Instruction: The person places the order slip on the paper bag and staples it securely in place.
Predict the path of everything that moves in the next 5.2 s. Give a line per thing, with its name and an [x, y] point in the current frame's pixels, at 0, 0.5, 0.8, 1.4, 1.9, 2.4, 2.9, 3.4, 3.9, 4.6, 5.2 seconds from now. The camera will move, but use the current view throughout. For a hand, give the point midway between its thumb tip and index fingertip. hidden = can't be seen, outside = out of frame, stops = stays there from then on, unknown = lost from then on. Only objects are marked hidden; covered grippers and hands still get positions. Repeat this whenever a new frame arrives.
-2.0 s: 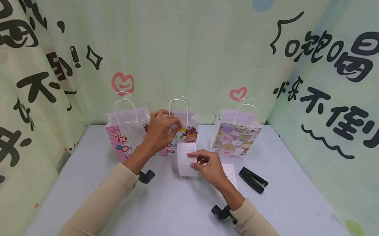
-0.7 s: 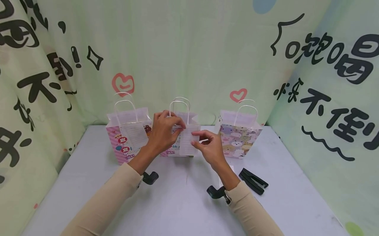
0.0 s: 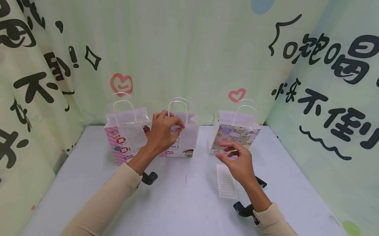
black stapler: [259, 182] [259, 182] [259, 182] [251, 181] [250, 180] [243, 170] [231, 164] [222, 156] [209, 146] [202, 129] [195, 121]
right hand: [223, 147] [238, 157] [245, 164] [248, 173] [247, 177] [240, 167] [226, 155] [213, 151] [201, 142] [195, 127] [191, 116]

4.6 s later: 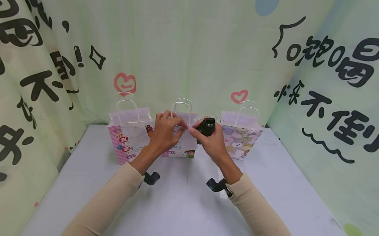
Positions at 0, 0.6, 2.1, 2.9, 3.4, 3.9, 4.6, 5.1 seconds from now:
black stapler: [205, 128] [199, 120] [198, 118] [217, 120] [227, 129] [239, 140] [249, 153] [252, 161]
left hand: [192, 127] [192, 127] [190, 126] [191, 127] [190, 128] [186, 127] [196, 128] [214, 130]
right hand: [197, 128] [193, 117] [194, 115] [214, 112] [222, 122] [231, 133] [242, 144] [247, 150]

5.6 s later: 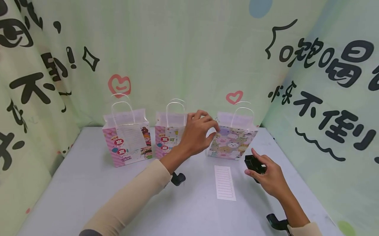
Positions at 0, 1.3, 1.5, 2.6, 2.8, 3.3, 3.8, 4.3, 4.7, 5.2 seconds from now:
white lined order slip: [224, 183] [224, 183] [224, 183] [231, 180] [232, 179] [240, 171] [254, 155] [254, 148] [254, 145] [253, 141]
black stapler: [255, 167] [260, 184] [260, 184] [268, 186] stops
left hand: [222, 132] [236, 131] [235, 131] [235, 132] [235, 132] [235, 132] [241, 134] stops
right hand: [252, 159] [253, 176] [252, 177] [228, 176] [229, 174] [237, 169] [251, 153] [252, 146] [252, 145] [258, 157]

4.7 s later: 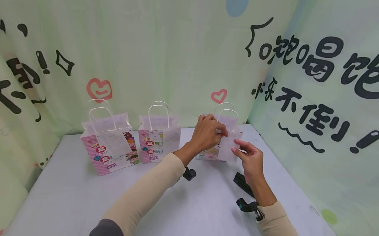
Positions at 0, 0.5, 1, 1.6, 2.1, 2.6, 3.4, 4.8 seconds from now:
black stapler: [245, 184] [245, 184] [245, 184] [245, 181] [243, 176] [246, 175] [247, 164] [249, 132]
right hand: [237, 143] [244, 154] [245, 168] [242, 179] [242, 170] [244, 163] [243, 151] [251, 119]

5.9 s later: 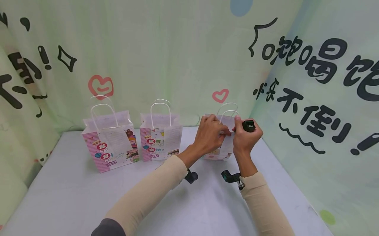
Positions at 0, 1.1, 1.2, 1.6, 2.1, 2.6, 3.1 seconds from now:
black stapler: [246, 127] [244, 124] [243, 123] [247, 127] [259, 129] [258, 141] [255, 155]
right hand: [242, 119] [239, 119] [237, 118] [245, 119] [266, 121] [258, 133] [252, 149]

